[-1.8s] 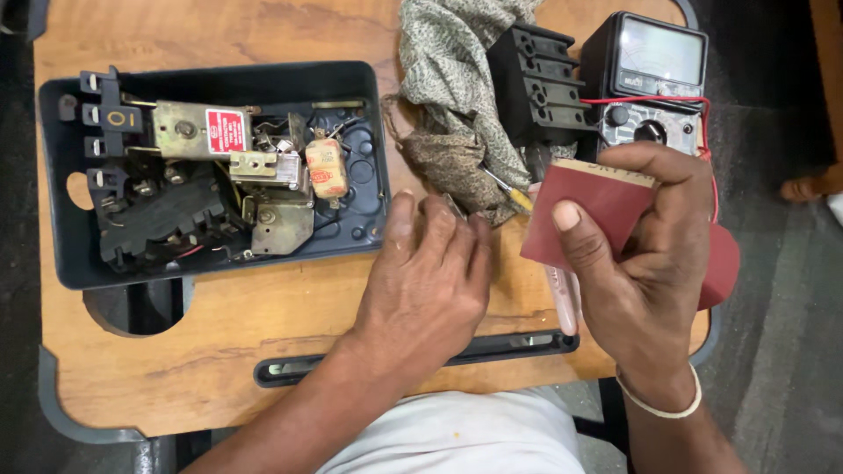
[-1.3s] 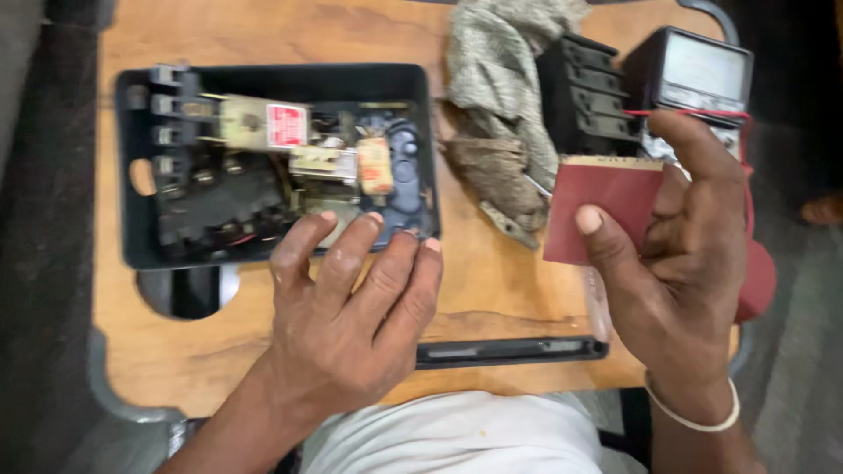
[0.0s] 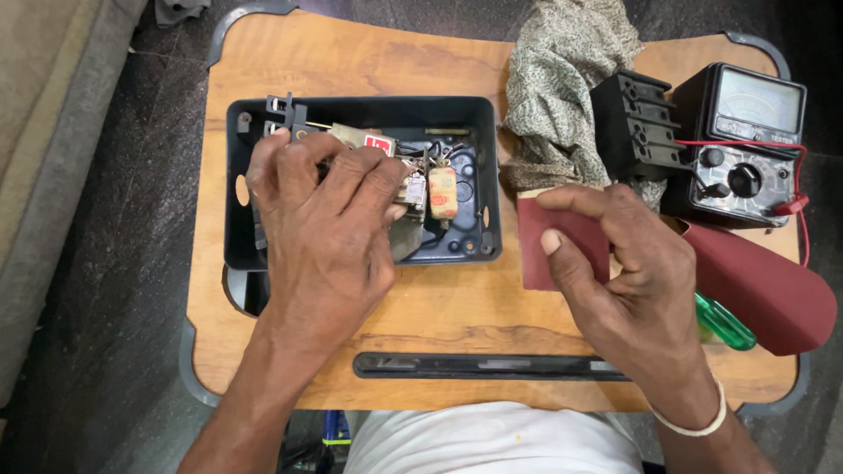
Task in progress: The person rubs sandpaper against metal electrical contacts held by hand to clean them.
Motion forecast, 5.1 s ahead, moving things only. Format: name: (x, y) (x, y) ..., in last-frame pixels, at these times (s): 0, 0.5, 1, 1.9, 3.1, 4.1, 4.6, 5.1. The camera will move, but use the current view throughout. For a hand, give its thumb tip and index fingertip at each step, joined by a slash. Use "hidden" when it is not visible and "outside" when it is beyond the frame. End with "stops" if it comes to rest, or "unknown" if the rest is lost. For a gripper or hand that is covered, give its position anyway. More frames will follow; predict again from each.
folded red sandpaper piece: (562, 240) (551, 219) (516, 188) (538, 204) (534, 210) (555, 255) (579, 271) (586, 275)
metal three-pronged contact assembly: (402, 204) (398, 192) (405, 189) (438, 176) (421, 168) (500, 220) (520, 232) (518, 231)
left hand: (387, 205)/(400, 168) (364, 189)/(385, 138) (363, 165)/(387, 124) (399, 142)/(400, 93) (389, 141)/(388, 104) (471, 205)/(489, 171) (518, 254)/(516, 187) (498, 242)/(520, 202)
right hand: (548, 238)/(550, 202) (541, 214)/(535, 182) (517, 192)/(493, 161) (503, 204)/(508, 160) (502, 220)/(503, 162) (560, 201)/(523, 222) (583, 216)/(547, 227) (594, 231)/(561, 225)

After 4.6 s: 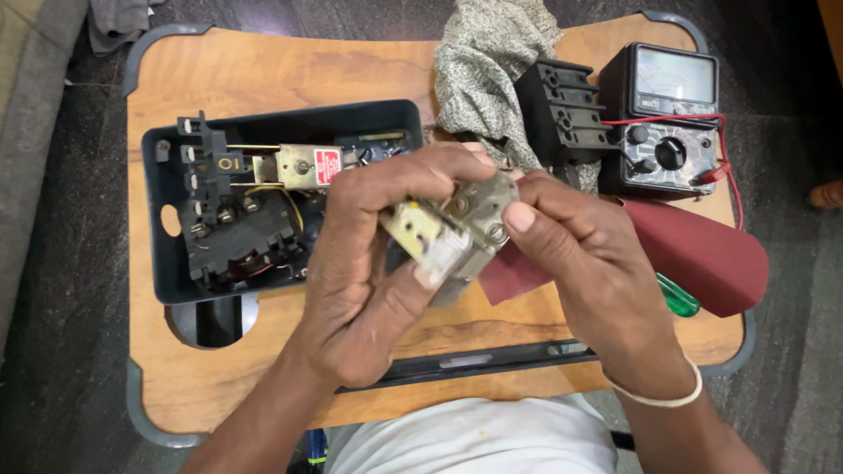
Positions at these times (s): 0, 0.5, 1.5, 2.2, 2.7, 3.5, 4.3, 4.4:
folded red sandpaper piece: (516, 266) (524, 268) (564, 276) (506, 279) (500, 270) (497, 272) (495, 275) (517, 283)
metal three-pronged contact assembly: (452, 234) (452, 233) (486, 305) (472, 329) (475, 330) (477, 327) stops
left hand: (441, 259)/(433, 192) (423, 249)/(447, 205) (470, 259)/(505, 248) (454, 287)/(508, 249) (465, 305)/(513, 258) (467, 312)/(515, 264) (464, 313)/(513, 258) (461, 319)/(507, 248)
right hand: (513, 212)/(484, 225) (526, 225)/(498, 222) (547, 278)/(566, 210) (501, 278)/(485, 233) (493, 268)/(478, 225) (489, 274)/(476, 231) (490, 273)/(477, 233) (495, 273)/(485, 231)

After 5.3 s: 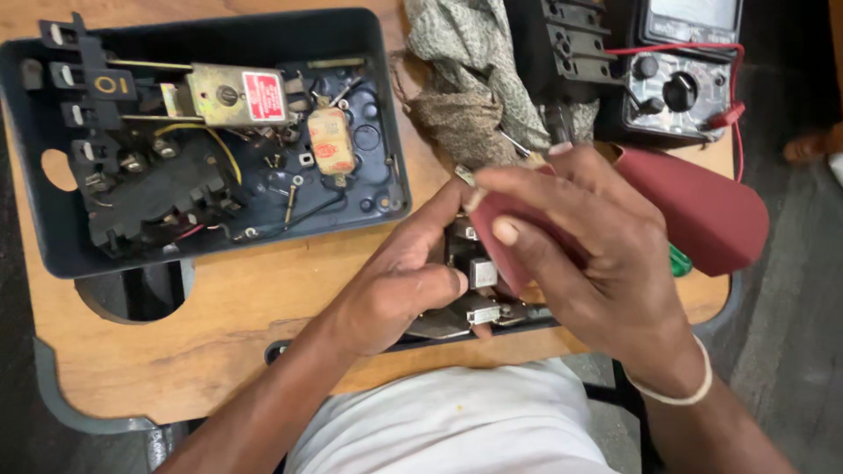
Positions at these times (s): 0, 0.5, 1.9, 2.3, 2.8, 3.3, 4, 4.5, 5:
folded red sandpaper piece: (520, 237) (631, 206) (542, 241) (539, 239) (544, 228) (546, 222) (547, 212) (546, 254) (548, 236)
metal three-pronged contact assembly: (470, 279) (507, 255) (460, 226) (458, 227) (463, 226) (462, 231) stops
left hand: (454, 286)/(506, 191) (491, 274)/(512, 186) (461, 265)/(458, 213) (461, 263)/(458, 220) (464, 261)/(459, 217) (462, 270)/(456, 215) (458, 276)/(450, 223) (456, 278)/(450, 223) (460, 270)/(452, 219)
right hand: (498, 221)/(488, 164) (624, 199)/(633, 128) (488, 257)/(550, 160) (493, 242)/(547, 153) (499, 231)/(552, 144) (504, 217)/(555, 128) (504, 221)/(552, 132) (503, 247)/(545, 167) (511, 225)/(551, 149)

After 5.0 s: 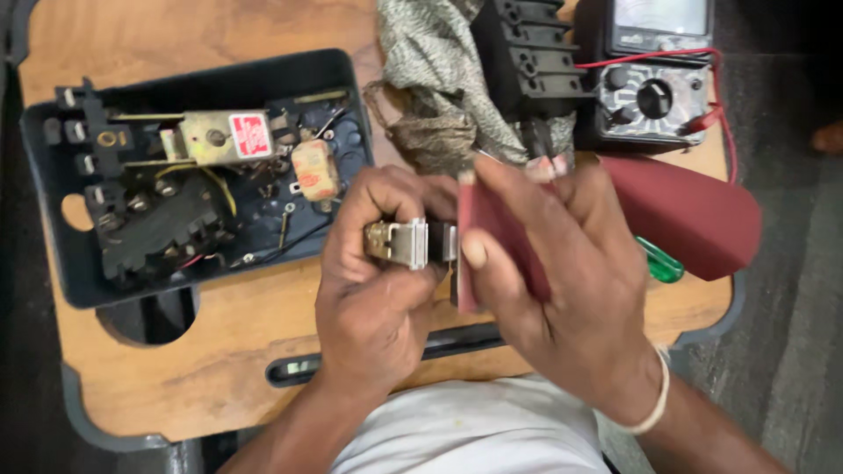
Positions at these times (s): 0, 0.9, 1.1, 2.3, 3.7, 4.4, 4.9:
folded red sandpaper piece: (503, 240) (512, 252) (509, 226) (501, 223) (492, 238) (492, 251) (504, 213)
left hand: (425, 276)/(413, 230) (437, 286)/(435, 241) (440, 286)/(432, 235) (430, 284)/(411, 236) (420, 284)/(407, 226) (423, 276)/(418, 231) (428, 281)/(415, 231)
right hand: (471, 231)/(496, 160) (476, 242)/(507, 163) (476, 222)/(507, 146) (474, 217)/(494, 150) (469, 224)/(484, 160) (464, 227)/(481, 159) (475, 203)/(500, 133)

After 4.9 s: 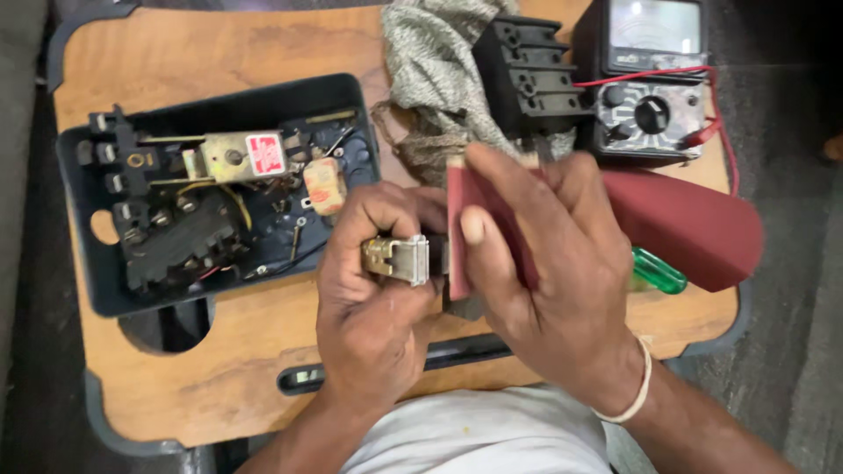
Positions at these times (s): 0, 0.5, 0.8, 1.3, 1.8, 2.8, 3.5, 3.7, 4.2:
folded red sandpaper piece: (493, 226) (582, 246) (569, 243) (532, 235) (519, 233) (499, 230) (483, 243) (482, 242) (495, 239)
metal three-pronged contact assembly: (416, 258) (426, 242) (418, 243) (418, 245) (426, 250) (448, 273) (435, 269) (431, 265) (447, 264)
left hand: (424, 292)/(411, 244) (406, 277)/(393, 235) (400, 276)/(384, 237) (408, 276)/(382, 252) (419, 282)/(405, 261) (469, 303)/(450, 285) (450, 296)/(431, 273) (452, 300)/(433, 277) (458, 297)/(441, 271)
right hand: (467, 217)/(486, 153) (614, 223)/(609, 178) (585, 221)/(599, 133) (552, 229)/(544, 197) (490, 245)/(544, 152) (485, 221)/(499, 175) (466, 241)/(469, 198) (468, 238)/(475, 191) (475, 227)/(484, 184)

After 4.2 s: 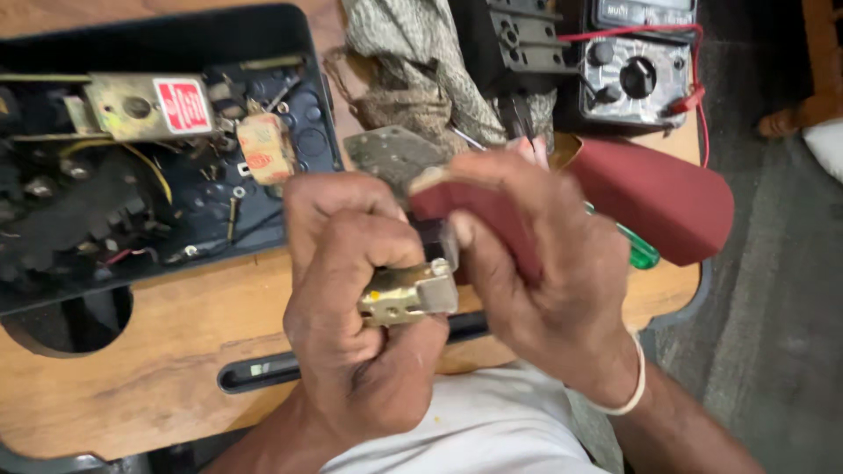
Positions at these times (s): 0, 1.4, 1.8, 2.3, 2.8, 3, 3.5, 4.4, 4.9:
folded red sandpaper piece: (479, 221) (459, 196) (466, 213) (607, 137) (520, 245) (511, 235) (513, 247) (503, 219) (507, 159)
metal three-pronged contact assembly: (419, 250) (404, 255) (406, 244) (422, 249) (414, 240) (403, 229) (403, 230) (399, 200) (391, 189)
left hand: (431, 289)/(414, 262) (420, 295)/(402, 261) (413, 291)/(405, 252) (416, 291)/(401, 254) (378, 242)/(395, 135) (381, 213)/(391, 125) (417, 215)/(382, 191) (388, 175)/(357, 161) (385, 164)/(357, 153)
right hand: (453, 205)/(471, 152) (447, 190)/(464, 135) (447, 206)/(461, 152) (579, 136)/(643, 65) (506, 259)/(548, 147) (484, 239)/(527, 146) (481, 241)/(500, 187) (472, 210)/(492, 156) (472, 171)/(491, 112)

